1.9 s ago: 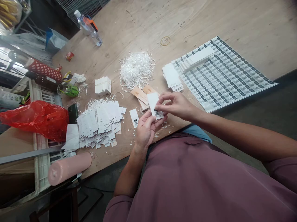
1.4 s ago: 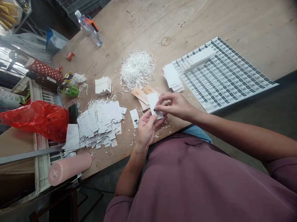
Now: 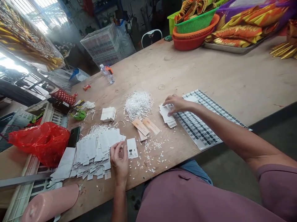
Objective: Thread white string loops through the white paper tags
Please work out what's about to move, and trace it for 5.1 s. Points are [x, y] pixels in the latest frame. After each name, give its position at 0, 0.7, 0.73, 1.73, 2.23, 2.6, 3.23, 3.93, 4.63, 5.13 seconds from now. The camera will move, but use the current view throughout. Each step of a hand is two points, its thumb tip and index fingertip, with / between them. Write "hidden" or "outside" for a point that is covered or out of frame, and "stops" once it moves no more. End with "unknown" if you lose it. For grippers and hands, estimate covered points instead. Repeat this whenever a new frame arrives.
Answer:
white paper tag: [167, 111] [166, 107] [167, 108] [190, 133] [182, 133] [172, 136] [164, 142] [156, 143] [155, 143] [154, 143]
small black and white sticker: hidden hidden hidden hidden [209, 128] [185, 136] [168, 115] [158, 148] [156, 149] [155, 150]
left hand: [126, 146]/[124, 141] [163, 120]/[161, 115] [167, 119]/[165, 115] [211, 139]/[199, 139] [202, 134]/[194, 136] [189, 139]/[182, 140] [170, 148]/[171, 147] [160, 155]/[161, 146] [158, 157]/[159, 146] [159, 151]/[159, 146]
right hand: [167, 115]/[163, 108] [167, 103]/[170, 104] [168, 104]/[171, 105] [209, 139]/[203, 139] [210, 130]/[207, 131] [191, 139]/[189, 136] [165, 131]/[167, 116] [156, 147]/[158, 148] [154, 147]/[155, 150] [153, 147]/[154, 149]

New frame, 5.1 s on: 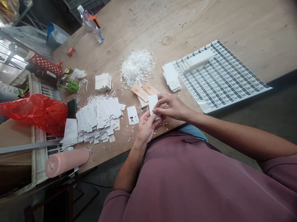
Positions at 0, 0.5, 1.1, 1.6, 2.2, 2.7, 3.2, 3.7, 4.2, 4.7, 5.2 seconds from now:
white paper tag: [154, 107] [152, 108] [151, 114] [126, 111] stops
white paper tag: hidden hidden hidden [169, 73] [180, 78] [195, 94] [201, 91] [177, 93] [171, 103] [158, 107] [158, 109]
small black and white sticker: [156, 113] [152, 113] [135, 114] [125, 116] stops
small black and white sticker: hidden hidden hidden hidden hidden hidden [209, 88] [194, 92] [172, 76] [161, 113] [159, 113]
left hand: [161, 112]/[160, 109] [159, 114]/[158, 111] [155, 113]/[156, 116] [126, 114]/[122, 110] [192, 82]/[189, 86] [217, 96]/[202, 101] [217, 91]/[203, 98] [199, 93]/[188, 97] [183, 105]/[181, 104] [162, 116]/[164, 107] [161, 119]/[163, 109]
right hand: [154, 110]/[154, 113] [152, 108]/[151, 99] [149, 112]/[145, 99] [168, 79]/[166, 69] [182, 65]/[179, 73] [219, 106]/[212, 108] [211, 85]/[206, 90] [199, 95]/[195, 94] [173, 92]/[173, 77] [162, 108]/[164, 109] [159, 110]/[159, 111]

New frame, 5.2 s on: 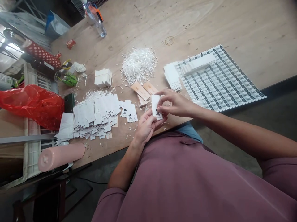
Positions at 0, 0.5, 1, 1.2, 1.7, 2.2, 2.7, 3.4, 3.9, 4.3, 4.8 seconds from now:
white paper tag: [157, 107] [156, 108] [155, 111] [150, 112] [125, 108] [133, 108] [131, 110] stops
white paper tag: hidden hidden hidden hidden hidden [172, 74] [170, 88] [182, 93] [184, 92] [178, 88] [164, 95]
small black and white sticker: hidden hidden hidden hidden hidden hidden hidden hidden hidden [195, 90] [195, 82]
left hand: [160, 118]/[162, 108] [159, 118]/[161, 109] [160, 114]/[160, 111] [153, 113]/[154, 114] [124, 111]/[124, 110] [142, 116]/[133, 109] [181, 88]/[179, 90] [208, 94]/[196, 95] [206, 91]/[197, 97] [200, 83]/[193, 92] [185, 92]/[181, 93]
right hand: [158, 108]/[158, 110] [156, 109]/[156, 110] [154, 107]/[152, 94] [148, 108]/[147, 104] [168, 79]/[165, 67] [170, 79]/[170, 70] [181, 73]/[176, 77] [209, 98]/[202, 98] [196, 88]/[195, 92] [201, 87]/[199, 89] [196, 78]/[196, 84]

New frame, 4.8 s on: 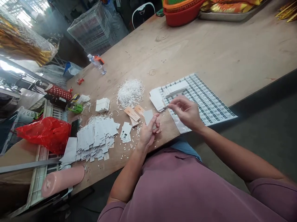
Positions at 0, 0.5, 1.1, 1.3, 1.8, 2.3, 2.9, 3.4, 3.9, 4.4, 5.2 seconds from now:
white paper tag: [148, 117] [149, 123] [147, 123] [147, 123] [146, 123] [145, 123] [138, 128] [127, 125] stops
white paper tag: hidden hidden hidden hidden hidden hidden hidden hidden hidden [154, 101] [127, 121]
small black and white sticker: [166, 108] [148, 114] [144, 130] [144, 131] [143, 131] [142, 132] hidden hidden hidden hidden hidden
left hand: [160, 116]/[161, 116] [149, 134]/[151, 127] [145, 137]/[146, 127] [145, 138]/[146, 128] [143, 138]/[144, 129] [143, 133]/[143, 128] [131, 133]/[136, 134] [110, 169]/[108, 163] [119, 155]/[119, 149] [117, 153]/[118, 147] [130, 119]/[134, 122]
right hand: [165, 106]/[168, 109] [149, 113]/[150, 111] [143, 128]/[143, 130] [143, 127]/[142, 129] [142, 126]/[142, 129] [142, 126]/[141, 129] [130, 128]/[131, 128] [114, 140]/[112, 136] [149, 123]/[148, 122] [153, 105]/[149, 97] [128, 112]/[126, 110]

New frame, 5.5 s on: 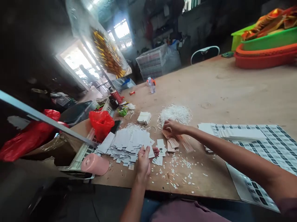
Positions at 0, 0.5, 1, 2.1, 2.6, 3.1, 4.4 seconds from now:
white paper tag: [149, 150] [155, 159] [169, 156] [179, 166] [190, 167] [204, 132] [167, 163]
orange paper tag: [168, 133] [179, 136] [171, 140] [174, 163] [167, 160] [149, 162] [153, 162]
left hand: [152, 145]/[153, 145] [158, 157]/[158, 155] [170, 156]/[171, 157] [174, 159]/[182, 162] [170, 160]/[171, 155] [150, 155]/[155, 153] [164, 163]/[163, 165]
right hand: [167, 139]/[164, 132] [166, 130]/[169, 132] [171, 146]/[174, 149] [183, 160]/[182, 157] [203, 188]/[203, 196] [209, 123]/[210, 124] [173, 163]/[171, 155]

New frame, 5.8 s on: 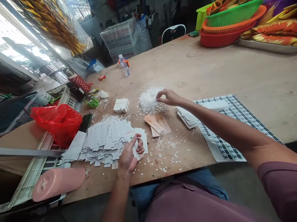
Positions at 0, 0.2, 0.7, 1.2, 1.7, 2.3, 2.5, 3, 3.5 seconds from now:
white paper tag: [135, 143] [133, 135] [147, 113] [148, 120] [154, 150] [158, 155] [156, 154] [158, 158] [154, 159]
white string loop: [156, 100] [157, 92] [158, 105] [166, 113] [175, 153] [174, 158] [177, 154] [171, 161] [175, 162]
left hand: [140, 135]/[142, 136] [142, 131]/[142, 130] [162, 113]/[158, 108] [168, 117]/[164, 120] [174, 153]/[171, 155] [177, 159]/[171, 157] [177, 155]/[172, 152] [170, 159]/[167, 158] [173, 165]/[167, 165]
right hand: [156, 101]/[156, 103] [156, 92]/[156, 91] [159, 105]/[157, 102] [169, 113]/[165, 109] [178, 154]/[174, 154] [178, 161]/[175, 158] [179, 154]/[176, 151] [176, 165]/[172, 163] [179, 163]/[176, 163]

